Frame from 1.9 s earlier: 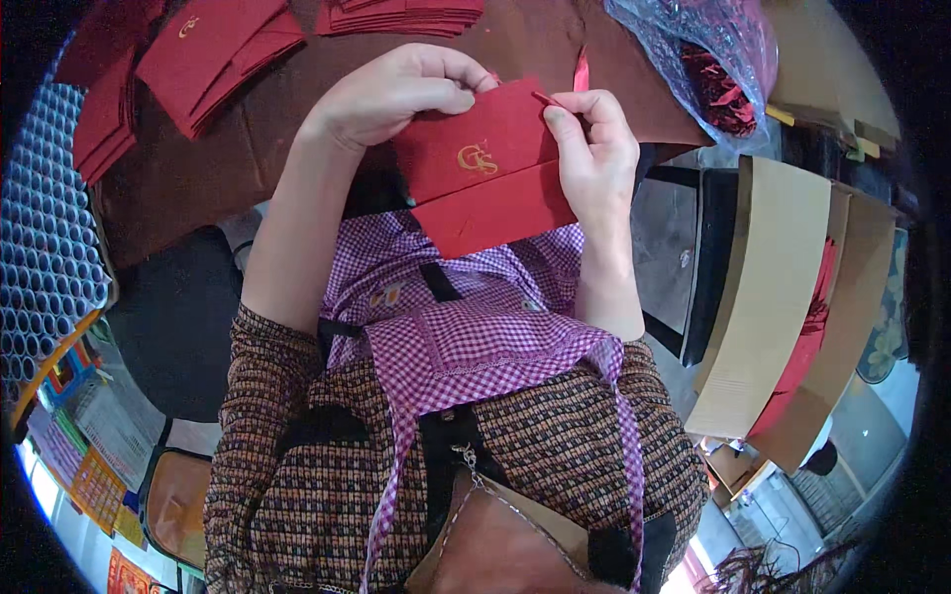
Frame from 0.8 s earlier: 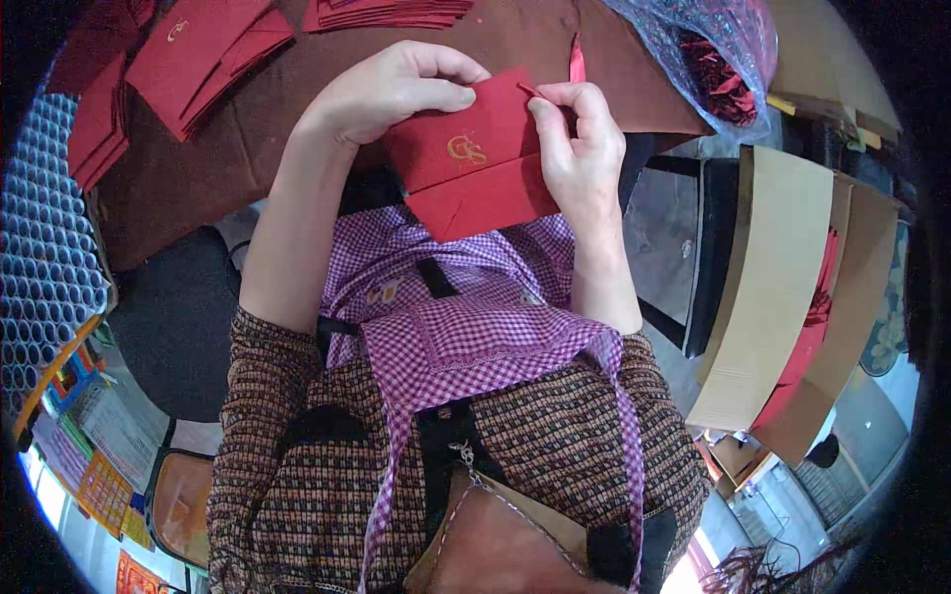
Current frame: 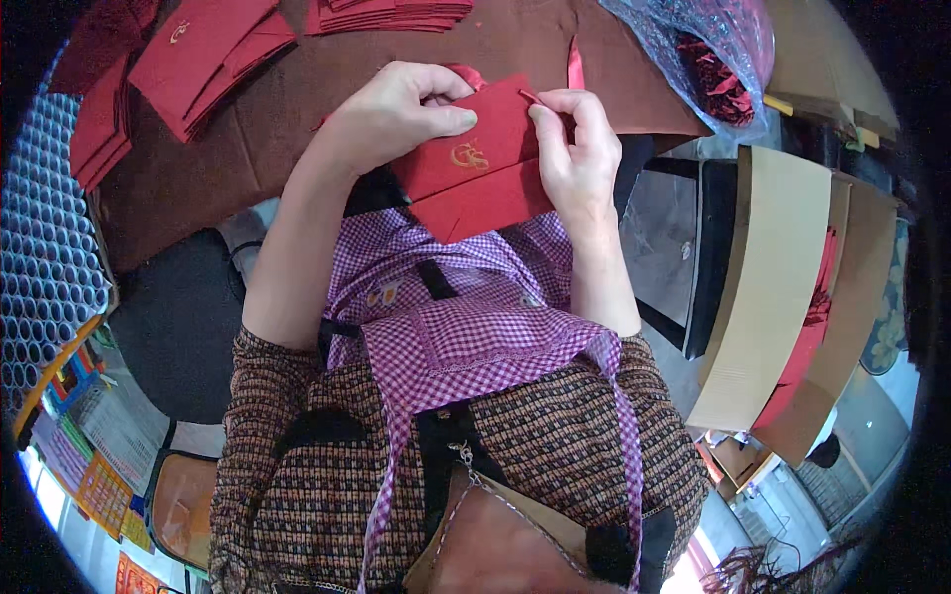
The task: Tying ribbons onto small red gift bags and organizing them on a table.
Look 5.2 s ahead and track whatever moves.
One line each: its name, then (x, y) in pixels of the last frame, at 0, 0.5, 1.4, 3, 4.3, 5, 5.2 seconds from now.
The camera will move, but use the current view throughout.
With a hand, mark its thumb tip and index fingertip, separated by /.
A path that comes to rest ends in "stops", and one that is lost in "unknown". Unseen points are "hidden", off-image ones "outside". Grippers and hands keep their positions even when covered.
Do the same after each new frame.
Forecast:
red gift bag with gold logo: (478, 163) (470, 148) (469, 149) (469, 151) (465, 148) (483, 138) (484, 133)
red satin ribbon: (575, 68) (578, 77) (583, 87) (593, 76) (500, 98) (511, 79) (541, 107)
left hand: (471, 122)/(469, 110) (472, 104)/(470, 97) (470, 98)/(469, 81) (469, 103)/(467, 89) (450, 39)/(437, 52) (430, 98)/(423, 89) (439, 88)/(436, 81)
right hand: (539, 107)/(548, 101) (507, 101)/(515, 101) (496, 91)/(510, 93) (512, 92)/(506, 73) (518, 103)/(510, 85) (508, 58)/(517, 51) (483, 58)/(500, 53)

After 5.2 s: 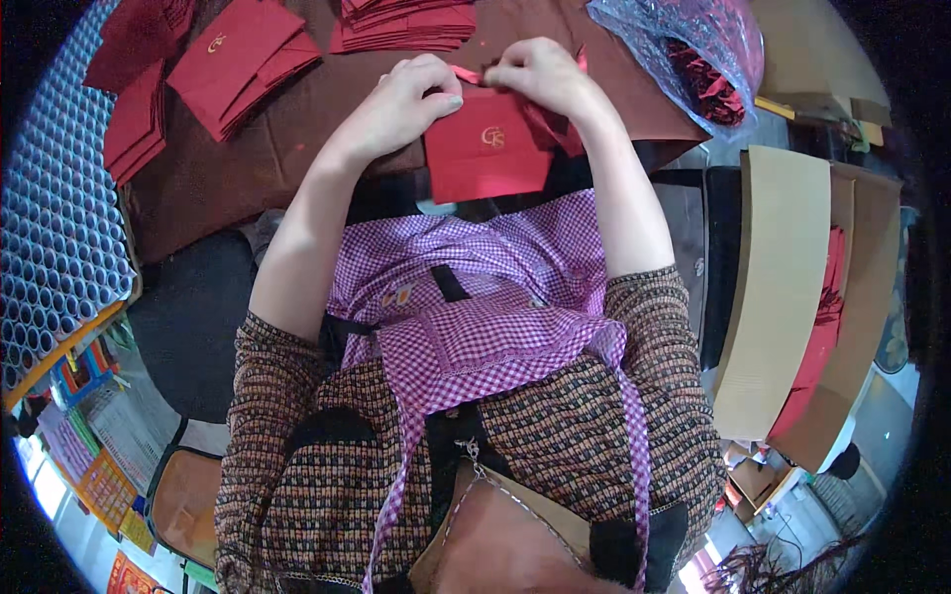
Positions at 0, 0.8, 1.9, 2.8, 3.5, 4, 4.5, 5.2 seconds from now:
red gift bag with gold logo: (489, 144) (514, 128) (513, 132) (511, 130) (511, 133) (490, 136) (485, 134) (495, 132)
red satin ribbon: (541, 119) (555, 94) (534, 93) (533, 91) (529, 92) (520, 82) (519, 71) (529, 88)
right hand: (486, 75)/(502, 71) (580, 24)/(598, 29) (488, 132)/(500, 131) (481, 120)/(497, 128) (482, 122)/(492, 129) (475, 109)/(492, 116) (483, 109)/(494, 105) (471, 109)/(485, 108)

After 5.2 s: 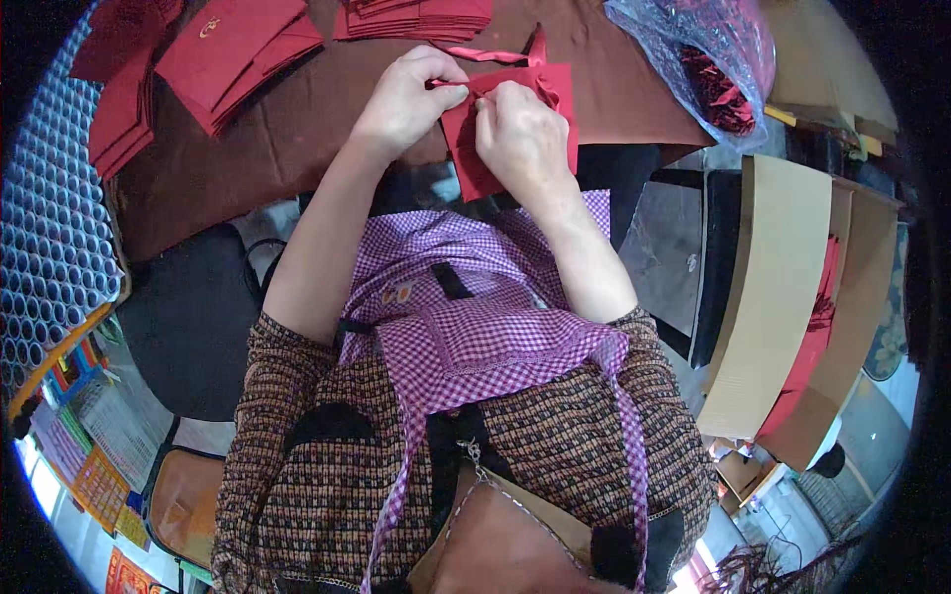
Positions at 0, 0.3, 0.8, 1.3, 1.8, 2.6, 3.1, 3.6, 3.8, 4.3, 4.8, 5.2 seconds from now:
red gift bag with gold logo: (505, 129) (505, 130) (506, 127) (503, 126) (504, 140) (521, 147) (507, 190) (511, 177) (514, 184) (505, 220) (490, 181) (484, 145)
red satin ribbon: (544, 86) (544, 87) (547, 91) (547, 81) (498, 119) (494, 138) (518, 222) (509, 212) (505, 215) (523, 184) (502, 132) (497, 87)
left hand: (458, 93)/(457, 84) (459, 94)/(459, 84) (461, 96)/(462, 85) (457, 94)/(456, 77) (473, 110)/(476, 96) (477, 108)/(489, 101) (479, 123)/(499, 99) (463, 114)/(440, 70) (456, 132)/(461, 122) (458, 151)/(466, 152) (417, 124)/(428, 120) (402, 101)/(417, 98)
right hand: (483, 104)/(496, 103) (484, 104)/(498, 103) (474, 100)/(486, 97) (486, 100)/(493, 91) (521, 85)/(524, 82) (513, 94)/(514, 93) (511, 97)/(505, 105) (521, 96)/(517, 104) (518, 99)/(515, 107) (555, 34)/(547, 41) (556, 101)/(526, 88) (576, 79)/(572, 80)

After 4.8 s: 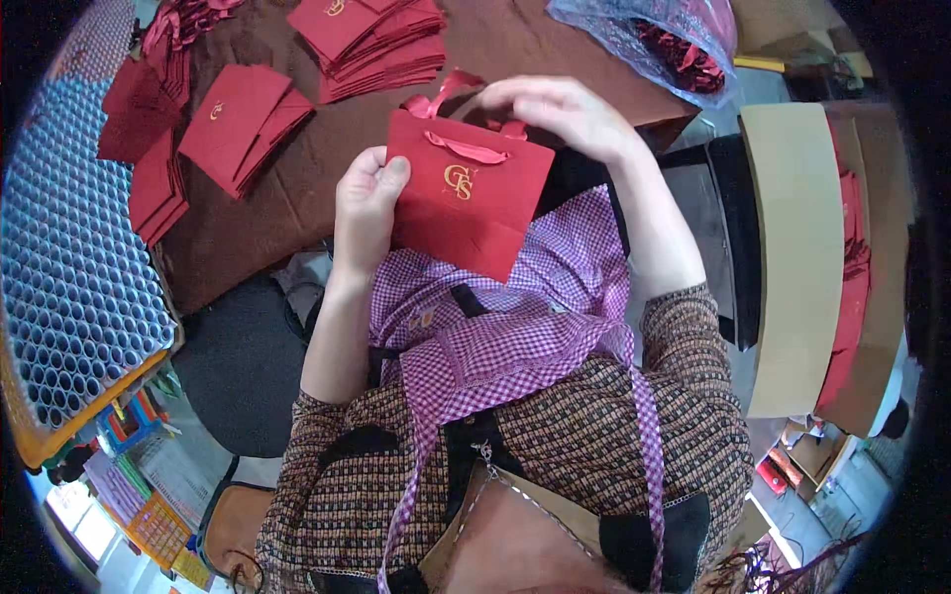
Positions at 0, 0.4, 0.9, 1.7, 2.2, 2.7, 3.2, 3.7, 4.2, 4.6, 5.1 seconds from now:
red gift bag with gold logo: (464, 193) (450, 164) (480, 35) outside outside stops
red satin ribbon: (467, 148) (451, 111) (471, 19) outside outside stops
left hand: (401, 159)/(411, 154) (383, 142)/(397, 137) (416, 98)/(443, 105) (436, 144)/(432, 141) (462, 104)/(457, 93) outside outside outside outside outside outside
right hand: (516, 108)/(490, 104) (535, 83)/(534, 86) (567, 61)/(535, 32) outside outside outside outside outside outside outside outside

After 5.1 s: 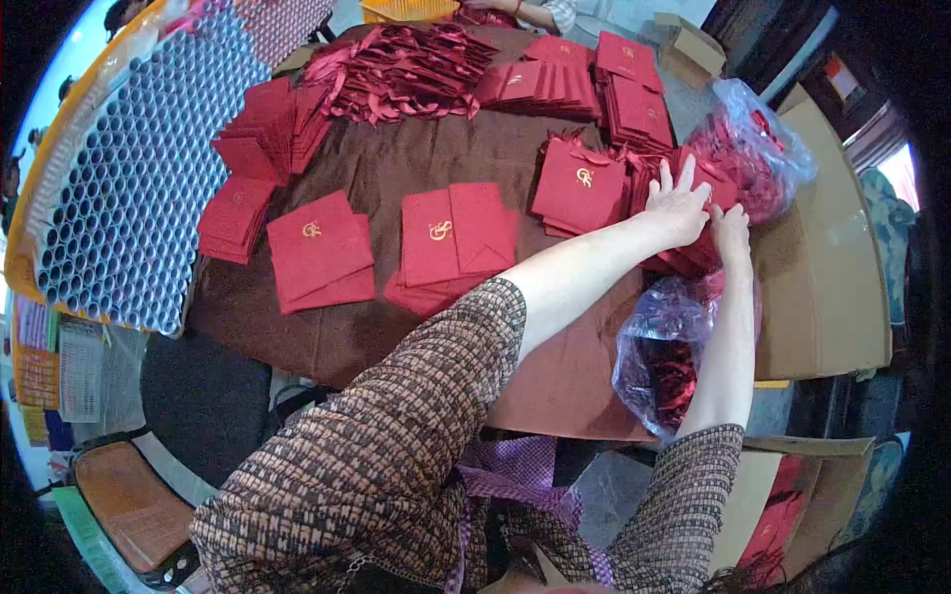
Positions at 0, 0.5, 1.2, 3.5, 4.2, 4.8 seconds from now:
stack of red gift bags with ribbons: (698, 200) (680, 224) (663, 284) (663, 284) hidden hidden
red gift bag with gold logo: (452, 232) (452, 232) (477, 230) (468, 383) stops
left hand: (704, 223)/(704, 187) (603, 371)/(615, 346) (462, 372)/(467, 357) (449, 347)/(460, 326) stops
right hand: (712, 203)/(733, 208) (690, 217)/(691, 198) (547, 238)/(548, 234) (670, 329)/(672, 313) (675, 312)/(684, 312) (533, 365)/(536, 358)

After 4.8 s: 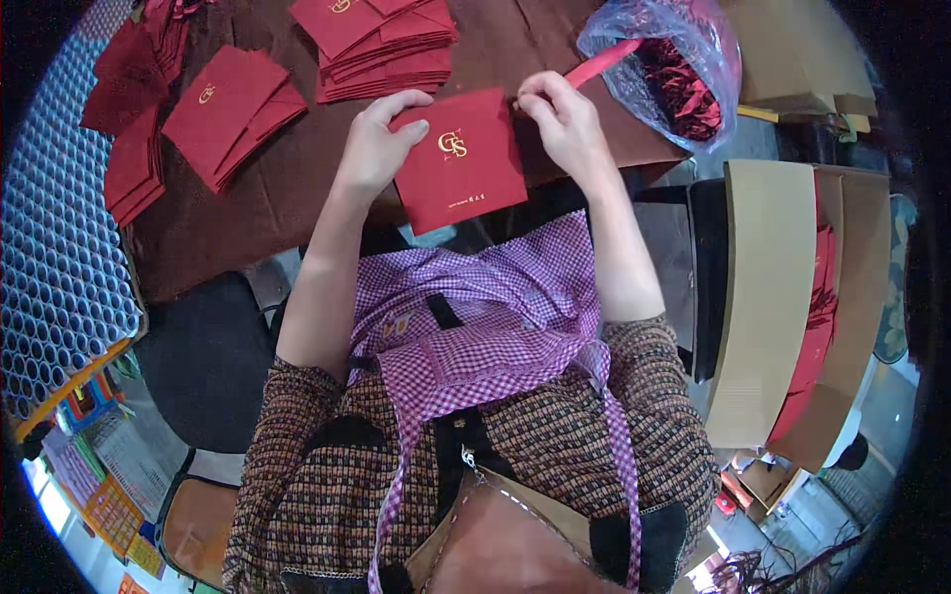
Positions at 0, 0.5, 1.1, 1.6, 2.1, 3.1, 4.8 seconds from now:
red gift bag with gold logo: (456, 159) (445, 158) (454, 165) (476, 172) (468, 173) (465, 180) (488, 180)
red satin ribbon: (597, 64) (607, 63) (584, 74) (597, 66) (570, 87) (574, 93) (577, 91)
left hand: (423, 125)/(426, 102) (407, 119)/(408, 104) (429, 117)/(414, 105) (461, 132)/(435, 126) (459, 132)/(448, 118) (458, 127)/(457, 112) (441, 85)/(443, 99)
right hand: (524, 102)/(523, 95) (528, 61)/(531, 57) (495, 84)/(500, 78) (546, 80)/(542, 72) (494, 129)/(495, 120) (488, 120)/(487, 118) (495, 127)/(500, 111)

